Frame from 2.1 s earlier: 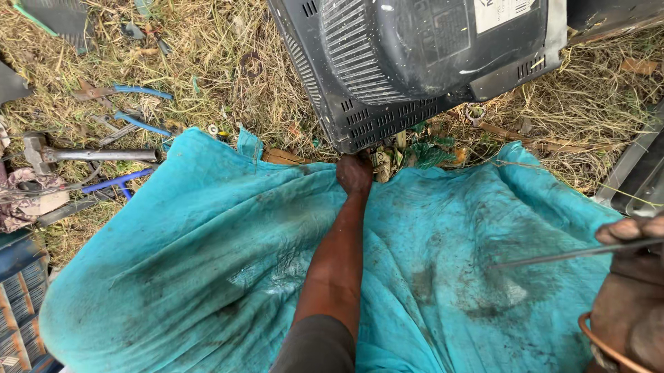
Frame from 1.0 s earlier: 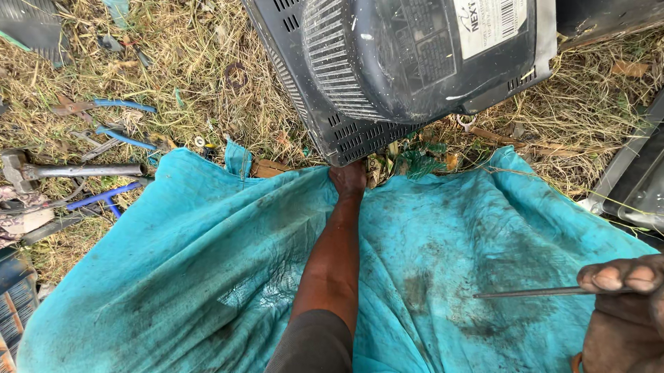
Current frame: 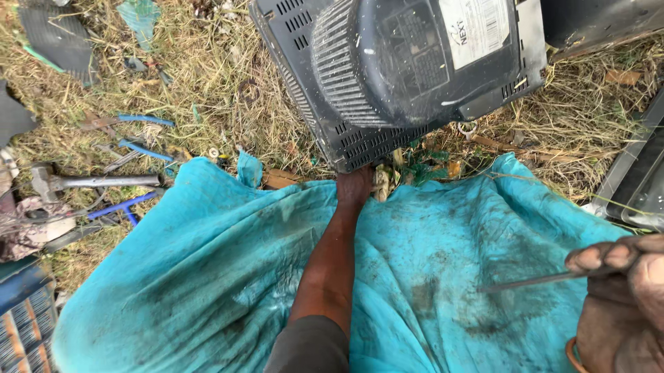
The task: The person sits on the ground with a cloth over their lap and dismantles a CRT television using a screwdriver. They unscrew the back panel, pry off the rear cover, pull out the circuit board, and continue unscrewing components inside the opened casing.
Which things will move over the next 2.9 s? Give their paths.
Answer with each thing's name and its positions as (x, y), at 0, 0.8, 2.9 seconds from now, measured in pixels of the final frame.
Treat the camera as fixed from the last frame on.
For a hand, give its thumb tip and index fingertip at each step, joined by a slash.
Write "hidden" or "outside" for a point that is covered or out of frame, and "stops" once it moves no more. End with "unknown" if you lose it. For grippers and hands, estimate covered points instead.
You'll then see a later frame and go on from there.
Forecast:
black CRT television: (394, 68) (398, 20) (398, 20)
red-handled screwdriver: (607, 270) (613, 167) (509, 197)
left hand: (369, 165)/(364, 156) (376, 181)/(388, 168) outside
right hand: (653, 276)/(636, 272) (586, 169)/(591, 166) (515, 134)/(512, 142)

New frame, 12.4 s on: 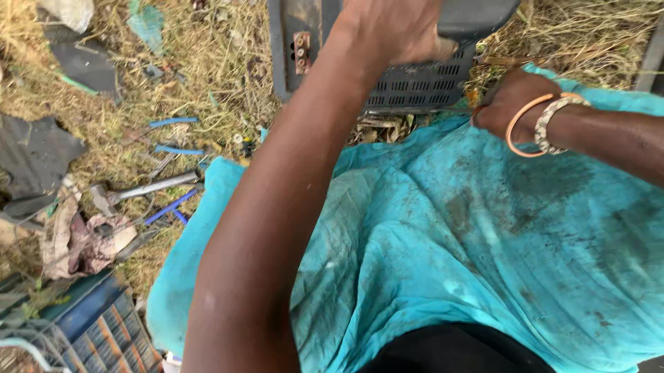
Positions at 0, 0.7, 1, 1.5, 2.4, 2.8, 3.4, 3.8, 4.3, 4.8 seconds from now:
black CRT television: hidden hidden outside (378, 1) (378, 1) outside (372, 21) stops
red-handled screwdriver: hidden (485, 123) (502, 180) (178, 268) (307, 62) (386, 34) (326, 0) (329, 4) (329, 5) (321, 5)
right hand: (479, 118)/(497, 121) (493, 136)/(483, 126) (524, 196)/(518, 176) (367, 220)/(370, 145) (364, 121)/(361, 58) (380, 61)/(399, 2) (286, 31)/outside (301, 28)/outside (308, 36)/outside (335, 32)/outside

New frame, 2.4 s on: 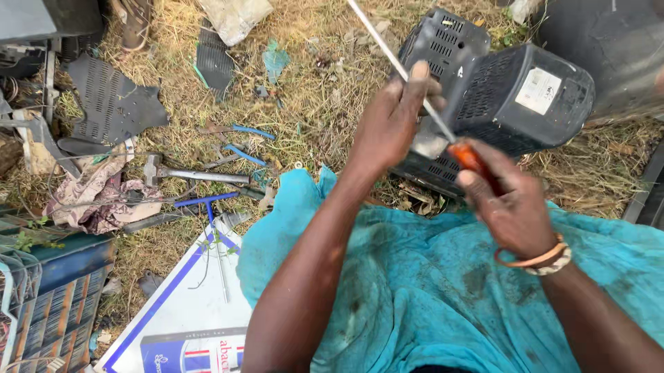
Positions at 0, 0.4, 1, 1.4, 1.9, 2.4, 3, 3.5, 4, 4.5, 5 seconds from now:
black CRT television: (488, 104) (473, 107) (465, 123) (465, 123) (465, 123) (465, 123) (465, 123) (465, 123) (465, 123) (476, 109) (479, 106)
red-handled screwdriver: (441, 126) (498, 129) (469, 98) (466, 100) (465, 101) (447, 100) (411, 75) (411, 77) (435, 63) (440, 58) (436, 56)
left hand: (423, 72)/(428, 87) (436, 133)/(456, 121) (430, 113)/(443, 101) (430, 113)/(440, 103) (437, 113)/(448, 99) (423, 113)/(426, 102) (401, 91)/(403, 80) (405, 91)/(403, 78) (429, 82)/(429, 69) (414, 109)/(402, 88) (405, 117)/(402, 101)
right hand: (460, 178)/(467, 139) (516, 137)/(543, 111) (474, 101)/(505, 72) (475, 104)/(503, 78) (470, 110)/(494, 80) (463, 117)/(490, 92) (430, 96)/(437, 88) (432, 98)/(422, 91) (470, 79)/(448, 69) (416, 78)/(422, 60) (414, 89)/(419, 70)

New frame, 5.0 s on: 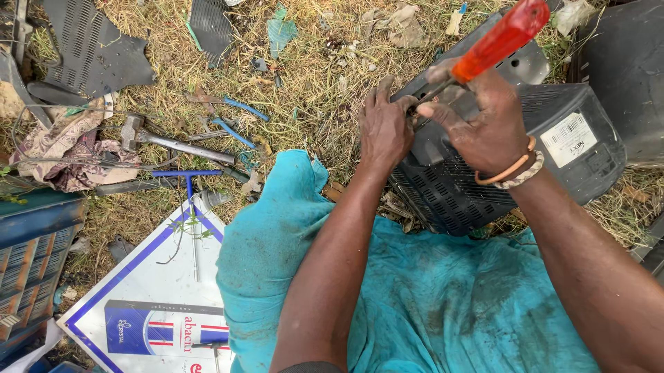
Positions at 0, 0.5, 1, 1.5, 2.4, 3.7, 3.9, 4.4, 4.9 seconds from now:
black CRT television: (500, 130) (500, 136) (498, 139) (488, 145) (467, 147) (445, 152) stops
red-handled screwdriver: (464, 70) (460, 72) (483, 63) (517, 43) (486, 49) (486, 54) (478, 53) (460, 55) (465, 56)
left hand: (416, 124)/(416, 105) (411, 119)/(411, 106) (405, 115)/(402, 109) (410, 114)/(399, 97) (407, 106)/(426, 83) (440, 92)/(445, 81) (437, 91)/(442, 80) (438, 93)/(435, 84) (427, 97)/(425, 92)
right hand: (431, 105)/(441, 84) (432, 99)/(438, 71) (445, 80)/(448, 71) (478, 61)/(481, 55) (460, 62)/(468, 57) outside/(543, 7) outside/(516, 13) (521, 50)/(505, 21) (496, 72)/outside

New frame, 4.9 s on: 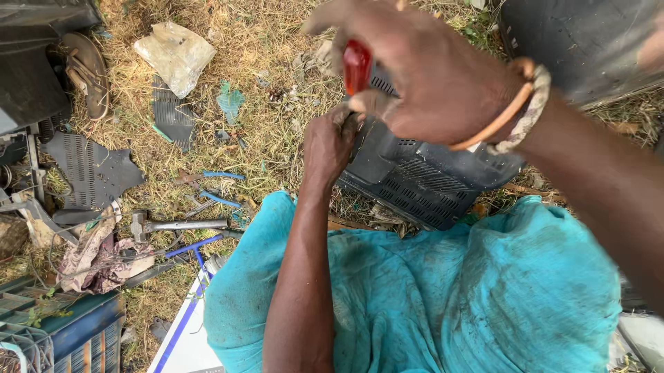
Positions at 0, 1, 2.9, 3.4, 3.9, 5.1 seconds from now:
black CRT television: (436, 145) (436, 145) (436, 145) (436, 145) (422, 115) (426, 111)
red-handled screwdriver: (356, 81) (342, 100) hidden (589, 154) (624, 102) (440, 111)
left hand: (358, 117)/(357, 112) (351, 127)/(345, 124) outside (334, 125)/(328, 117) (343, 117)/(342, 123) (343, 152)/(340, 144)
right hand: (352, 103)/(326, 47) (339, 114)/(343, 94) unknown

